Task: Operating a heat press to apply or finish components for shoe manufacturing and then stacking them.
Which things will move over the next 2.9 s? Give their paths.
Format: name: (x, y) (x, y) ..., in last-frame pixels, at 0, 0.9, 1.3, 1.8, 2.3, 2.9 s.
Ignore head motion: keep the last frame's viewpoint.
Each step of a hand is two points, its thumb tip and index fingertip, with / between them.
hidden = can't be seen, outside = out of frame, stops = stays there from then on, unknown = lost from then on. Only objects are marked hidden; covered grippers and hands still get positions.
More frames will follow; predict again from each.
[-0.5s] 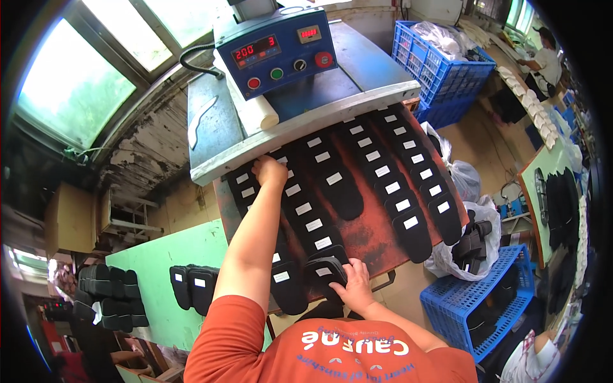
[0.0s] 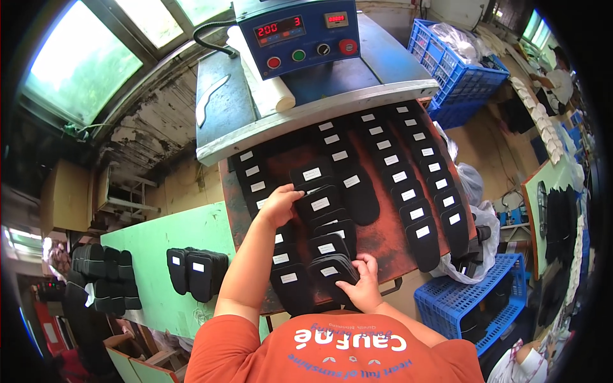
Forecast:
stack of black insoles: (332, 272) (330, 276) (314, 265) (283, 245) (296, 251) (306, 250)
bunch of overlapping black insoles: (322, 206) (314, 245) hidden hidden hidden hidden
left hand: (303, 192)/(307, 189) (262, 205)/(260, 200) (297, 269)/(299, 251) (249, 225)/(263, 210) (270, 232)/(288, 228) (309, 250)/(284, 218)
right hand: (338, 285)/(351, 265) (336, 287)/(327, 262) (324, 290)/(325, 252) (314, 272)/(285, 236) (325, 269)/(302, 229) (325, 266)/(298, 225)

